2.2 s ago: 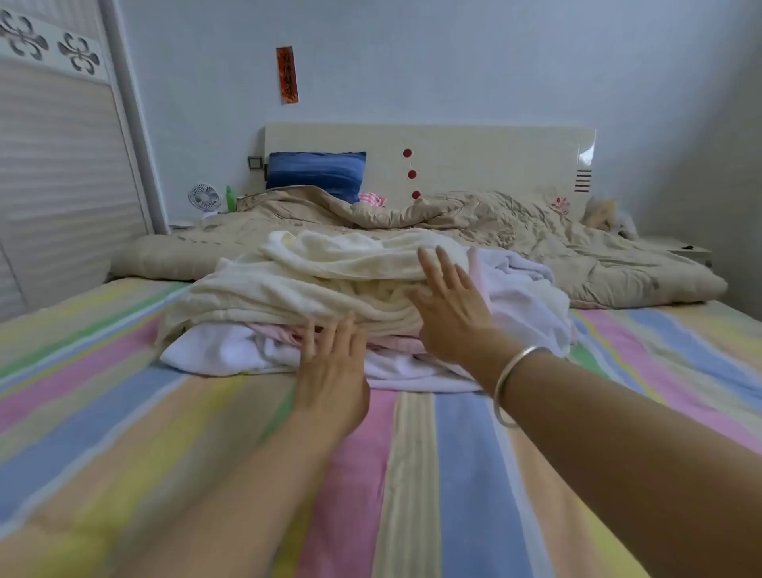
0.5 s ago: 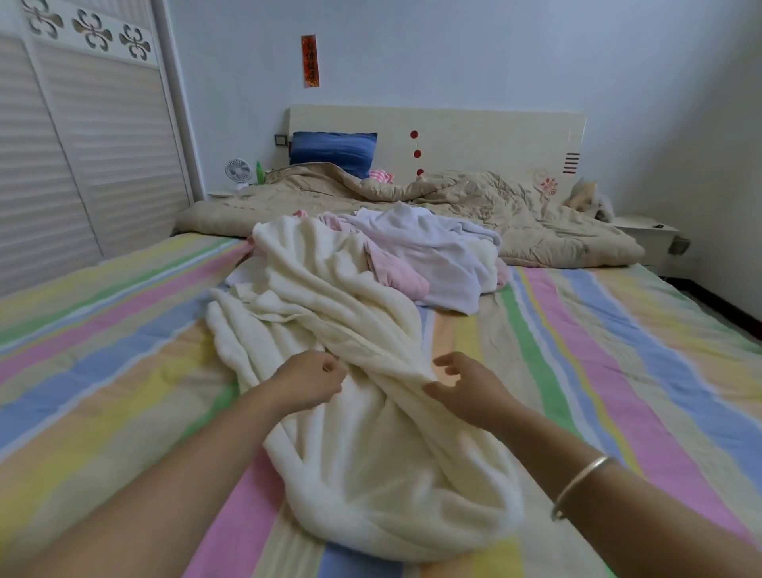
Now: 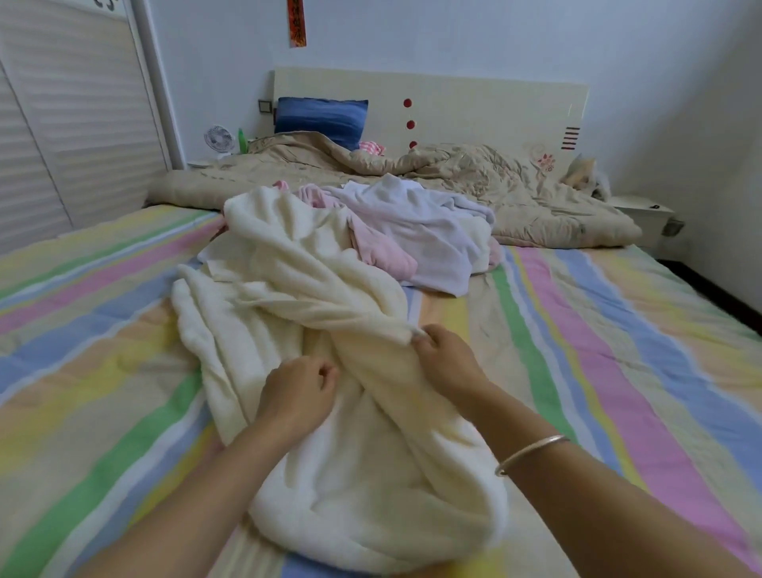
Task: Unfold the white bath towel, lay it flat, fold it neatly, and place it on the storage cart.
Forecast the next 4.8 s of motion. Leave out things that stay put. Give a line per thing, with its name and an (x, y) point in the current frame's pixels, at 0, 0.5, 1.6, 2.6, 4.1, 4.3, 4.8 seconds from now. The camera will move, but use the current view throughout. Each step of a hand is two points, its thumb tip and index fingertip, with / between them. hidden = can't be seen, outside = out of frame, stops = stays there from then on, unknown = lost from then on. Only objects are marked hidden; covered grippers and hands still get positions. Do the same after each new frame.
cream-white bath towel: (345, 364) (431, 383) (510, 396) (615, 445) (524, 367) (537, 361) (526, 365)
left hand: (332, 364)/(336, 371) (529, 397)/(520, 375) (677, 430)/(687, 445) (674, 556)/(606, 548) (664, 340)/(671, 308) (630, 356)/(617, 333) (642, 361)/(607, 332)
right hand: (418, 332)/(410, 342) outside outside outside outside (734, 338)/(721, 319) (659, 324)/(664, 310)

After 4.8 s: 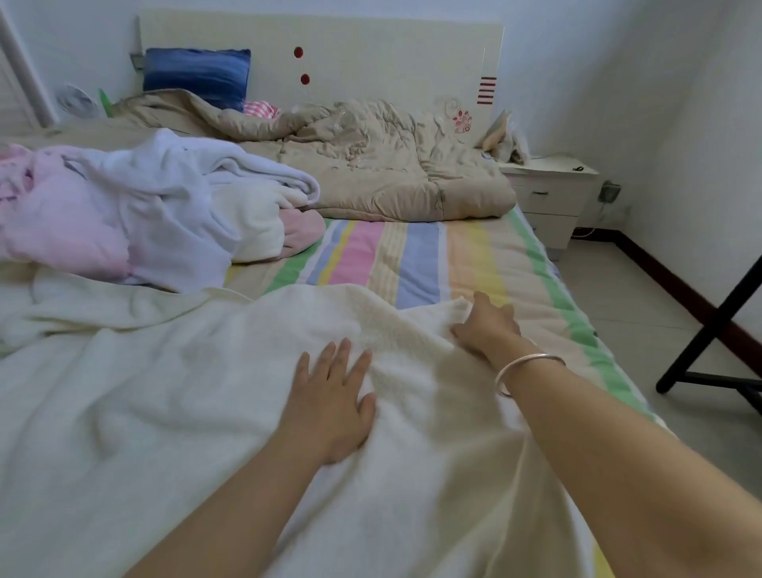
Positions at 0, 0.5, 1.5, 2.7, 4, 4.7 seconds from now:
cream-white bath towel: (202, 405) (217, 408) outside hidden (275, 400) (310, 376)
right hand: (461, 323)/(479, 302) (491, 310)/(504, 283) outside unknown

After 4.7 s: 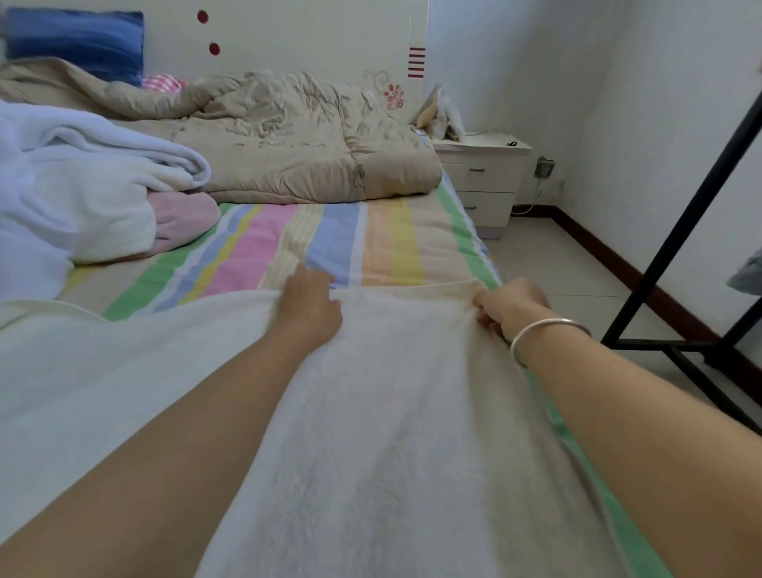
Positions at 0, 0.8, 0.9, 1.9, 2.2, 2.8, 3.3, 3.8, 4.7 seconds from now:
cream-white bath towel: (179, 399) outside outside hidden hidden outside outside outside outside
left hand: (325, 295)/(325, 285) outside outside unknown
right hand: (476, 297)/(482, 311) outside/(5, 448) outside unknown

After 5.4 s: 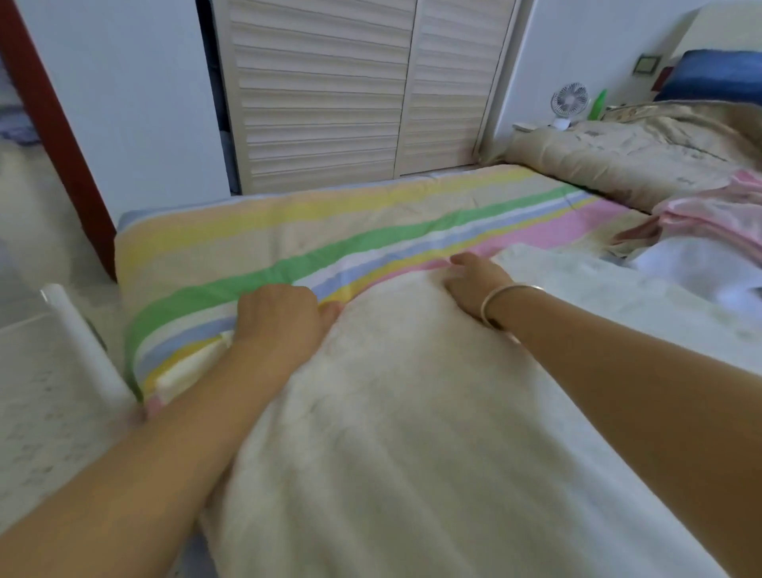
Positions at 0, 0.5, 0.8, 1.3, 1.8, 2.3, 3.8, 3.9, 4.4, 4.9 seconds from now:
cream-white bath towel: (583, 465) outside outside outside hidden hidden hidden hidden hidden hidden
left hand: (343, 298)/(304, 310) (280, 287)/(239, 302) (204, 365)/(167, 373) (161, 406)/(146, 351) unknown
right hand: (455, 272)/(453, 253) outside/(300, 472) outside outside unknown

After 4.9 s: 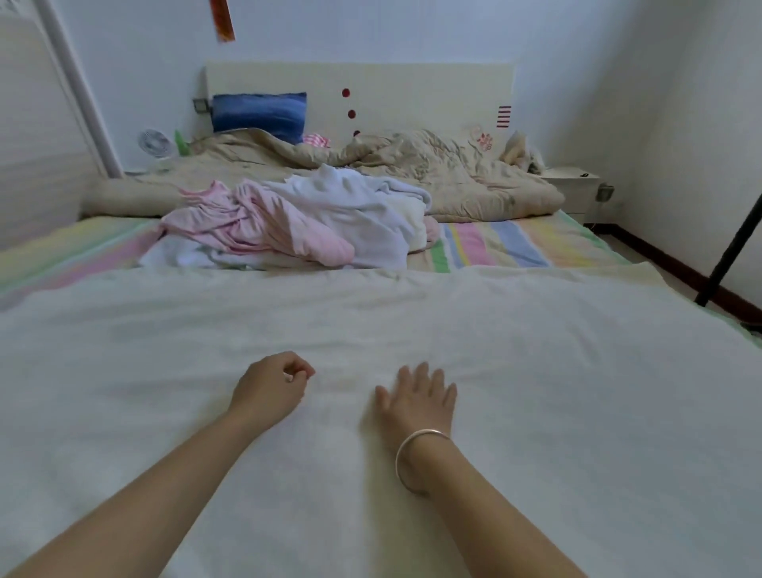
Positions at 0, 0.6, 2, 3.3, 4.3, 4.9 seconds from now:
cream-white bath towel: (351, 399) (293, 328) (248, 323) (150, 346) (170, 357) (376, 395)
left hand: (302, 372)/(312, 377) (251, 273)/(259, 272) (24, 320)/(22, 316) outside outside (401, 427)/(399, 439)
right hand: (384, 385)/(410, 363) (329, 276)/(333, 274) (125, 311)/(151, 293) (60, 299)/(65, 276) outside (448, 393)/(446, 409)

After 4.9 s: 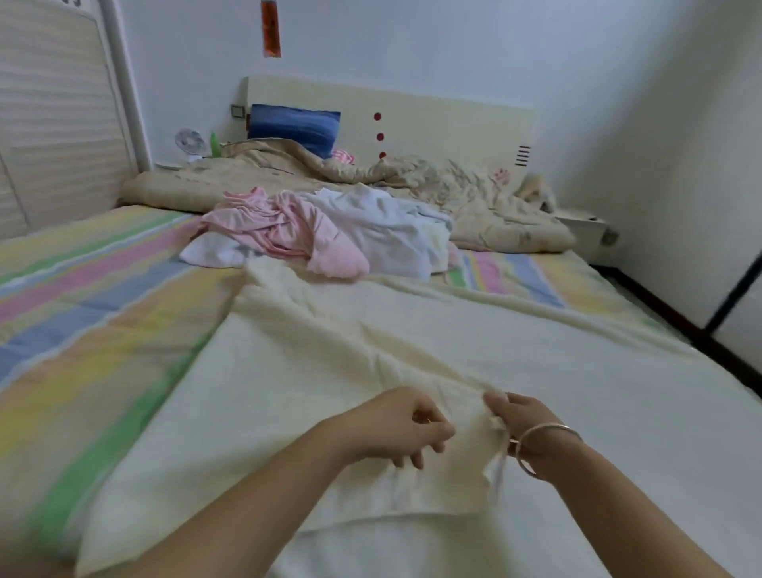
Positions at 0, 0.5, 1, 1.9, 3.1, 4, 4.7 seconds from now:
cream-white bath towel: (417, 399) (504, 464) (539, 449) (638, 460) (672, 463) (708, 506) (707, 527)
left hand: (452, 426)/(446, 437) (507, 428)/(513, 436) (541, 397)/(551, 398) (716, 424)/(718, 422) outside outside outside
right hand: (484, 404)/(480, 418) (691, 508)/(699, 543) (686, 480)/(684, 500) outside outside outside outside

